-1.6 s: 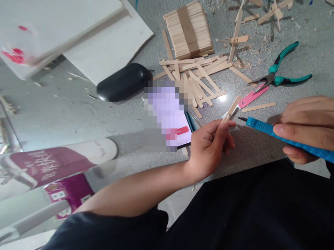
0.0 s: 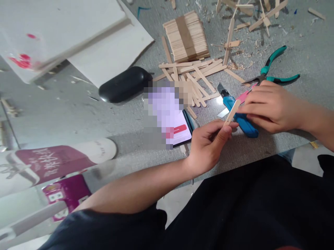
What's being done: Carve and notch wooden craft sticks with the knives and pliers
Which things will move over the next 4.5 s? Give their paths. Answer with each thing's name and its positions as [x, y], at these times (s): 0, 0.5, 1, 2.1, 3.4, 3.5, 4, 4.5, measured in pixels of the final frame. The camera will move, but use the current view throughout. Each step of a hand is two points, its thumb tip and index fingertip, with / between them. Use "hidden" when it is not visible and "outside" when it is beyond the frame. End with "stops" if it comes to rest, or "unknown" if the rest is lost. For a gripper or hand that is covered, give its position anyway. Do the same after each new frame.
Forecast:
slotted wooden craft stick: [232, 115] [244, 131] [245, 140] [238, 120] [240, 131] [241, 131] [239, 134] [225, 127]
teal-handled needle-nose pliers: [264, 77] [264, 77] [264, 77] [259, 106] [257, 117] [257, 117] [258, 119] [265, 117]
left hand: [234, 125]/[240, 128] [243, 136]/[238, 123] [241, 130]/[230, 135] [225, 120]/[218, 120] [232, 127]/[225, 137] [230, 127]/[224, 138] [236, 130]/[226, 140] [235, 136]/[224, 139]
right hand: [246, 119]/[235, 117] [236, 131]/[252, 131] [244, 121]/[245, 118] [258, 121]/[246, 99] [257, 130]/[258, 120] [256, 130]/[258, 121] [255, 129]/[263, 122] [259, 134]/[255, 117]

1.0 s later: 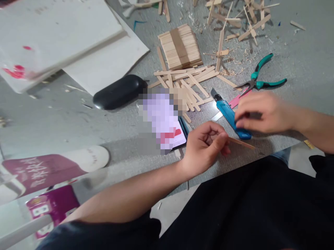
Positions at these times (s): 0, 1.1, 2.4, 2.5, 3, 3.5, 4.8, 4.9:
slotted wooden craft stick: [237, 142] [230, 123] [233, 133] [233, 133] [231, 136] [217, 130] [236, 139] [235, 137]
teal-handled needle-nose pliers: [254, 82] [249, 108] [249, 119] [249, 119] [250, 121] [254, 119] [249, 120] [248, 120]
left hand: [233, 132]/[224, 138] [216, 122]/[211, 123] [224, 130]/[218, 140] [223, 130]/[218, 140] [228, 132]/[220, 143] [226, 137]/[217, 142] [226, 133]/[219, 142] [224, 132]/[218, 141]
right hand: [236, 123]/[238, 120] [250, 123]/[238, 102] [249, 131]/[251, 122] [248, 132]/[251, 123] [247, 131]/[255, 124] [250, 135]/[247, 119] unknown

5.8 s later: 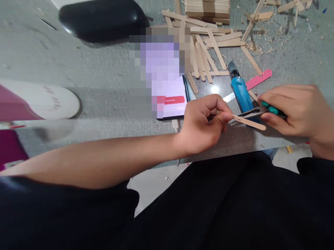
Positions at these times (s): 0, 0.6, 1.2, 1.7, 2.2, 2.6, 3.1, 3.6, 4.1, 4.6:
slotted wooden craft stick: [246, 122] [243, 106] [247, 121] [243, 121] [239, 113] [247, 135] [241, 112] [242, 102] [240, 97] [230, 93]
teal-handled needle-nose pliers: [264, 108] [273, 105] [269, 111] [264, 113] [272, 110] [277, 116] [311, 112] [303, 94] [289, 91] [299, 64]
left hand: [234, 114]/[226, 123] [242, 105]/[222, 118] [248, 108]/[228, 116] [234, 113]/[224, 121] [240, 104]/[223, 116] [251, 119]/[232, 123] [247, 133]/[240, 145] [251, 122]/[246, 127] [252, 116]/[242, 119] [238, 107]/[222, 124]
right hand: [259, 116]/[259, 108] [250, 112]/[255, 82] [260, 118]/[259, 111] [254, 118]/[256, 115] [257, 111]/[265, 109] [256, 121]/[254, 107] [260, 121]/[257, 95] [257, 106]/[261, 79] [260, 105]/[266, 81] [268, 75]/[283, 61]

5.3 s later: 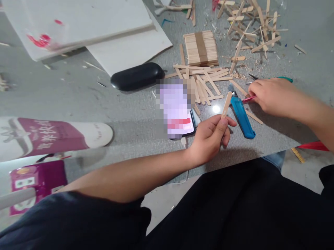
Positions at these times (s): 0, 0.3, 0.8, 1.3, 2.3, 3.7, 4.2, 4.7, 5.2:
slotted wooden craft stick: [226, 108] [225, 105] [226, 111] [220, 107] [225, 105] [218, 104] [224, 111] [219, 106] [222, 108]
pink folding knife: [246, 101] [258, 82] [259, 79] [248, 99] [238, 112] [246, 107] [251, 107] [255, 96] [245, 119]
left hand: [232, 116]/[234, 127] [228, 115]/[231, 128] [222, 114]/[211, 139] [224, 116]/[228, 132] [231, 122]/[242, 125] [225, 116]/[225, 133] [227, 121]/[231, 126] [225, 116]/[230, 118] [229, 121]/[231, 120]
right hand: [252, 96]/[252, 97] [264, 75]/[265, 79] [266, 77]/[254, 74] [246, 109]/[250, 105] [237, 118]/[241, 119] [247, 113]/[256, 115] [253, 112]/[269, 110] [257, 99]/[265, 107] [234, 118]/[248, 127]

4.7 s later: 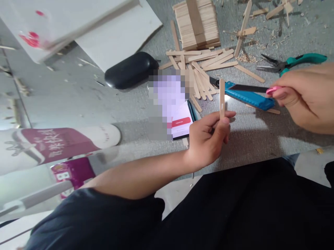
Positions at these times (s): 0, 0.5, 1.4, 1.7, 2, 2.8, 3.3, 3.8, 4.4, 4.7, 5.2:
slotted wooden craft stick: [222, 102] [226, 105] [233, 111] [233, 111] [233, 112] [232, 113] [234, 114] [241, 111] stops
pink folding knife: [270, 91] [254, 122] [262, 131] [255, 140] [253, 141] [247, 143] [250, 145] [263, 140] [258, 139] stops
left hand: [229, 116]/[237, 116] [235, 121]/[237, 117] [236, 127]/[243, 129] [237, 127]/[241, 134] [237, 129]/[241, 134] [236, 131]/[240, 131] [236, 130]/[239, 133] [237, 127]/[244, 130] [237, 124]/[240, 137] stops
right hand: [273, 93]/[283, 102] [241, 117]/[259, 127] [244, 123]/[255, 129] [241, 125]/[258, 129] [239, 126]/[257, 129] [236, 127]/[251, 133] [238, 129]/[253, 134] [237, 119]/[255, 135] [237, 117]/[256, 131] [236, 118]/[250, 134] [236, 120]/[246, 137]

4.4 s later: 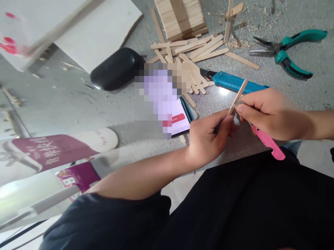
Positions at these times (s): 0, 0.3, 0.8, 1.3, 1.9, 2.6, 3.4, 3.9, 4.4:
slotted wooden craft stick: [236, 100] [237, 101] [237, 102] [241, 100] [254, 122] [256, 122] [260, 123] [255, 125] [253, 126]
pink folding knife: [256, 129] [255, 131] [255, 131] [257, 129] hidden hidden hidden hidden [268, 148]
left hand: [232, 115]/[237, 129] [233, 116]/[239, 127] [232, 118]/[239, 128] [229, 113]/[238, 114] [235, 133]/[248, 129] [234, 133]/[249, 128] [236, 134]/[249, 129] [235, 133]/[249, 134] [235, 131]/[247, 135]
right hand: [233, 108]/[253, 121] [231, 109]/[248, 125] [231, 111]/[244, 128] [234, 114]/[249, 125] [243, 135]/[242, 134] [243, 131]/[241, 130] [248, 132]/[245, 130] [244, 132]/[235, 133] [241, 137]/[244, 138]

